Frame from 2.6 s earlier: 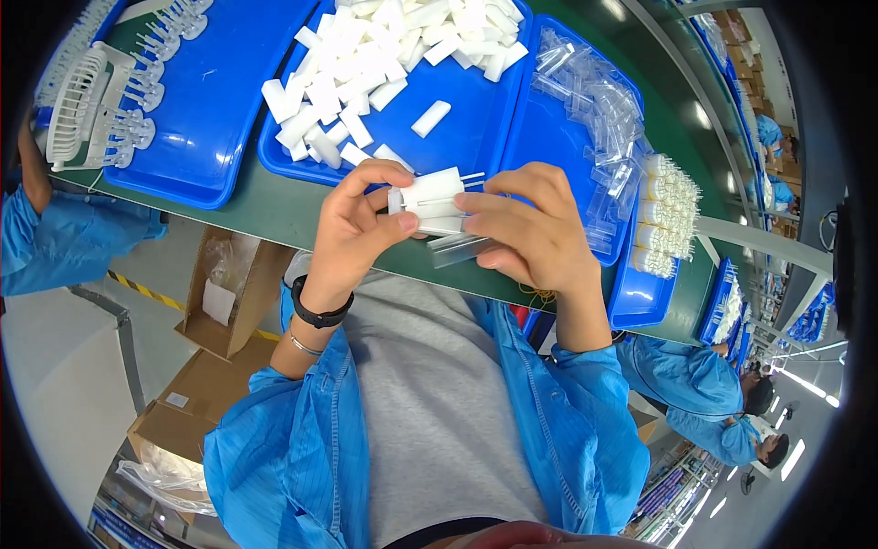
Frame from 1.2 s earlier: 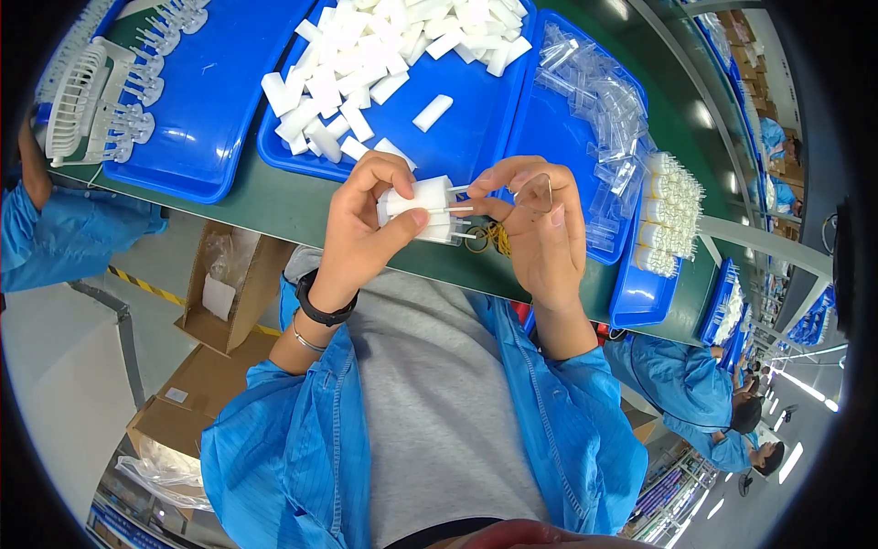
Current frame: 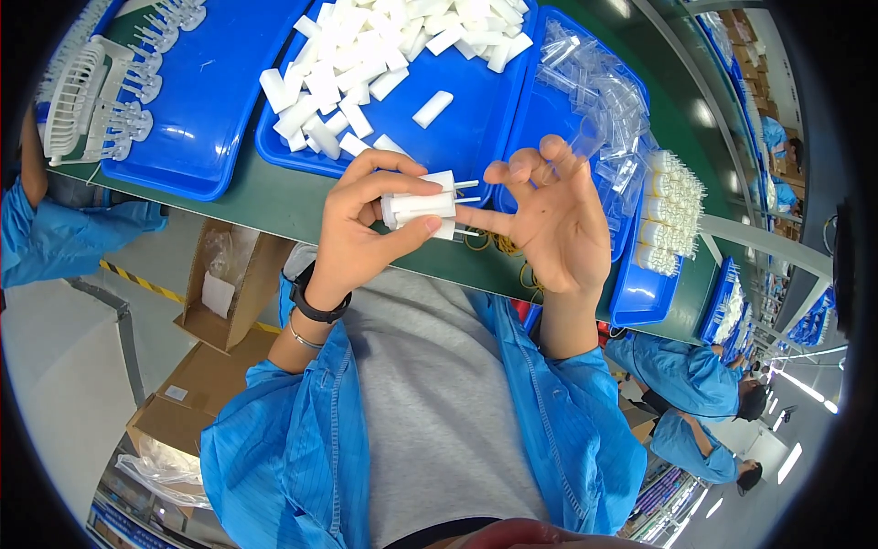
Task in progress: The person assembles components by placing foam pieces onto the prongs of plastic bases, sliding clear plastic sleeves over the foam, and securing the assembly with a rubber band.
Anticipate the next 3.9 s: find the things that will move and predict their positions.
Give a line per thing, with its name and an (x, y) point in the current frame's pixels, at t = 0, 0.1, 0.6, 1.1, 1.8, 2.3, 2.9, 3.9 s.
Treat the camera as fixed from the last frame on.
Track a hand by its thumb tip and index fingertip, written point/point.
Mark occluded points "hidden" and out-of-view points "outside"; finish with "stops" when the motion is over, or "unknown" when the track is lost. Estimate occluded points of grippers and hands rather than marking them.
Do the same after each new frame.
white pronged base with foam pieces: (423, 206) (424, 206) (419, 206) (421, 209) (415, 211) (412, 215) (403, 215) (431, 202)
clear plastic sleeve: (572, 151) (570, 153) (532, 172) (512, 196) (481, 203) (472, 204) (467, 209) (437, 194)
left hand: (435, 222)/(437, 192) (436, 220)/(439, 189) (428, 218)/(431, 185) (425, 215)/(435, 186) (427, 219)/(434, 184) (432, 218)/(427, 196) (424, 229)/(423, 195) (386, 186)/(425, 158)
right hand: (593, 162)/(544, 145) (590, 162)/(543, 148) (532, 183)/(531, 152) (513, 219)/(521, 198) (488, 222)/(488, 200) (481, 218)/(486, 202) (475, 225)/(481, 207) (463, 214)/(463, 187)

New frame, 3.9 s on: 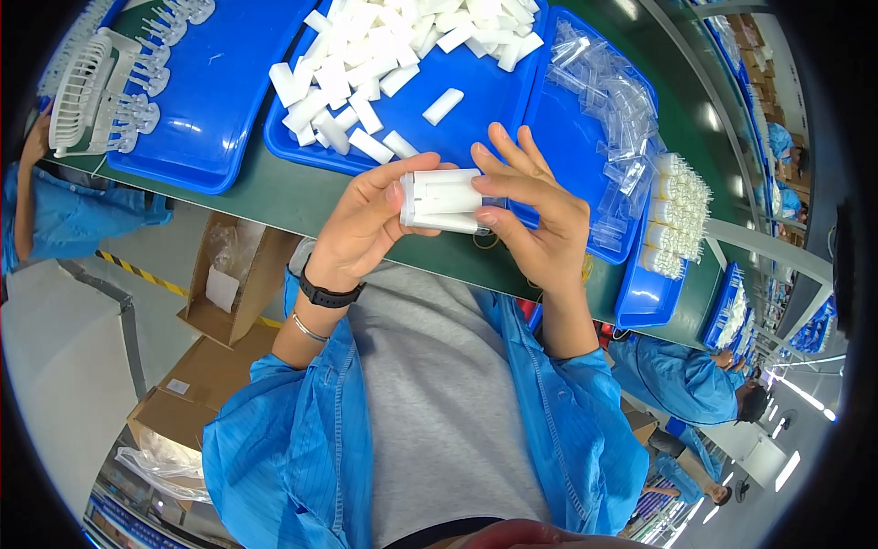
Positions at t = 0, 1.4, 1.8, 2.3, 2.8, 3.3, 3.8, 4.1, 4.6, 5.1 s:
clear plastic sleeve: hidden (575, 80) (553, 101) (522, 181) (496, 196) (498, 196) (489, 198) (487, 194) (485, 204) (502, 191)
left hand: (396, 182)/(436, 155) (424, 212)/(431, 175) (410, 202)/(417, 165) (420, 201)/(422, 162) (442, 218)/(441, 176) (440, 217)/(440, 183) (439, 213)/(443, 182) (447, 213)/(443, 180) (445, 219)/(444, 188) (395, 186)/(416, 152)
right hand: (473, 212)/(474, 184) (574, 102)/(582, 77) (553, 119)/(561, 87) (519, 204)/(530, 178) (494, 221)/(494, 192) (506, 209)/(500, 182) (495, 224)/(497, 192) (490, 219)/(497, 194) (480, 232)/(493, 207) (502, 210)/(508, 171)

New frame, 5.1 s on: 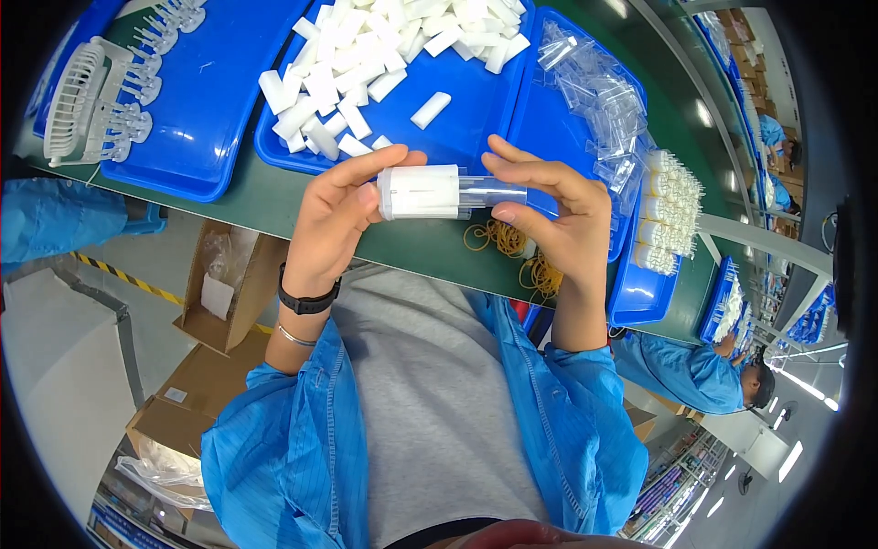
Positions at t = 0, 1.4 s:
white pronged base with foam pieces: (420, 192) (437, 212)
clear plastic sleeve: (490, 192) (448, 205)
left hand: (383, 191)/(404, 156) (414, 229)/(431, 177)
right hand: (491, 212)/(495, 173) (492, 131)/(480, 86)

